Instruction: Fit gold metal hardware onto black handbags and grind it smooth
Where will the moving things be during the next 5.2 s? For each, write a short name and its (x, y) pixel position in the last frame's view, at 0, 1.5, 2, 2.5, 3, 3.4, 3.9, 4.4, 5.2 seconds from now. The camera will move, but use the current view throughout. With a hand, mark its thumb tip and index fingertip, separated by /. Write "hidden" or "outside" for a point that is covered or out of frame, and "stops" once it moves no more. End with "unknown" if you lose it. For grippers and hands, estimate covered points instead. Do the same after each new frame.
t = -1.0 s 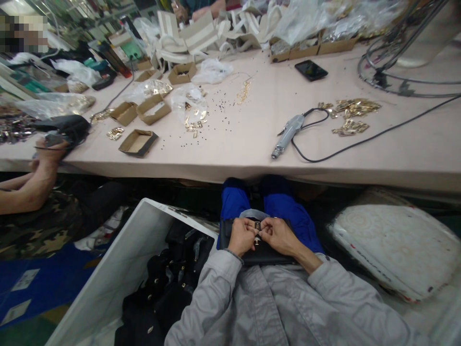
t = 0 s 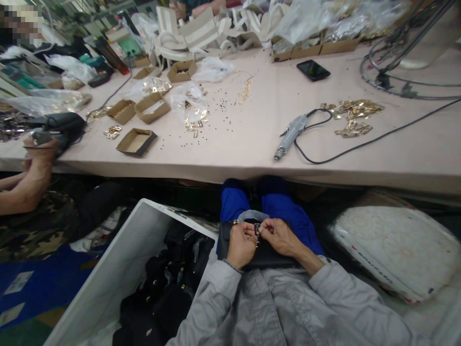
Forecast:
gold metal clasp plate: hidden hidden (185, 129) (192, 157) (254, 220) (254, 220) stops
right hand: (260, 231)/(261, 235) (233, 141)/(244, 147) (195, 137)/(191, 132) (189, 153)/(200, 154) (258, 223)/(257, 222) (259, 217)/(254, 219) (255, 219)/(252, 223) (252, 220)/(250, 225) (252, 218)/(251, 220)

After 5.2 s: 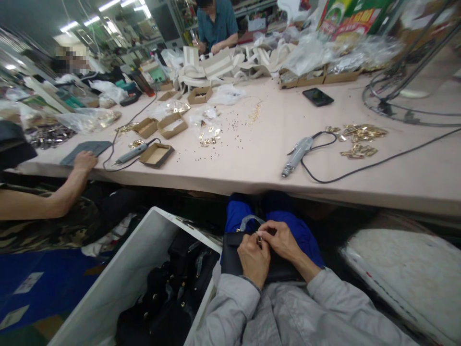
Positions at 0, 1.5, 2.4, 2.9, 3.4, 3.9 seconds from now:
right hand: (260, 233)/(259, 235) (266, 233)/(263, 233) (267, 245)/(259, 237) stops

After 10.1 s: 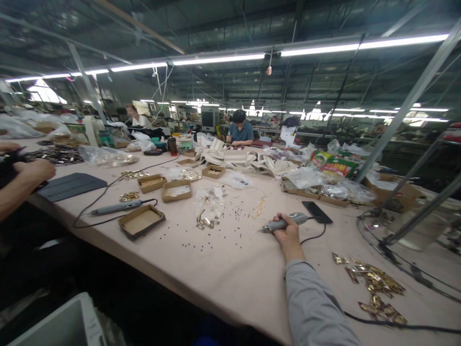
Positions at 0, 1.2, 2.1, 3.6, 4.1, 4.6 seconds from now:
gray corded rotary tool: (284, 223) (314, 286) outside outside outside outside
right hand: (282, 214)/(286, 216) (306, 267)/(313, 267) outside outside outside outside

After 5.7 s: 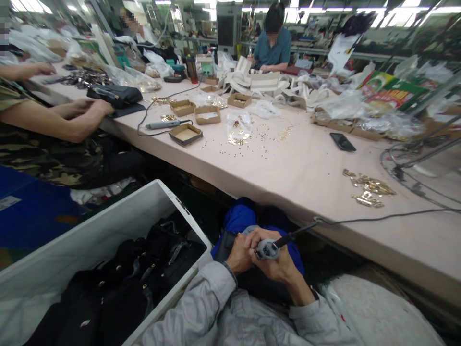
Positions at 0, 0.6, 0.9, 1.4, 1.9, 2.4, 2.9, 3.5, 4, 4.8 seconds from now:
black handbag: (258, 273) (258, 275) (254, 275) (257, 264) (258, 266) (258, 270) stops
gold metal clasp plate: hidden (257, 257) (257, 253) stops
gray corded rotary tool: (265, 249) (284, 249) (281, 273) (264, 299) (272, 297) (302, 251) (298, 241) (299, 248) (300, 244) (298, 243)
left hand: (262, 249)/(259, 252) (260, 254)/(258, 255) (257, 252)/(258, 254) (257, 252)/(255, 254) (259, 253)/(257, 255) (259, 254)/(259, 255) (260, 252)/(258, 254) (260, 250)/(257, 253) (260, 250)/(257, 251) (257, 260)/(257, 252)
right hand: (250, 256)/(252, 255) (262, 251)/(268, 254) (256, 263)/(262, 270) (243, 290)/(252, 291) (248, 278)/(255, 284) (277, 244)/(281, 248) (273, 238)/(278, 242) (270, 241)/(276, 247) (275, 238)/(281, 243) (272, 235)/(278, 242)

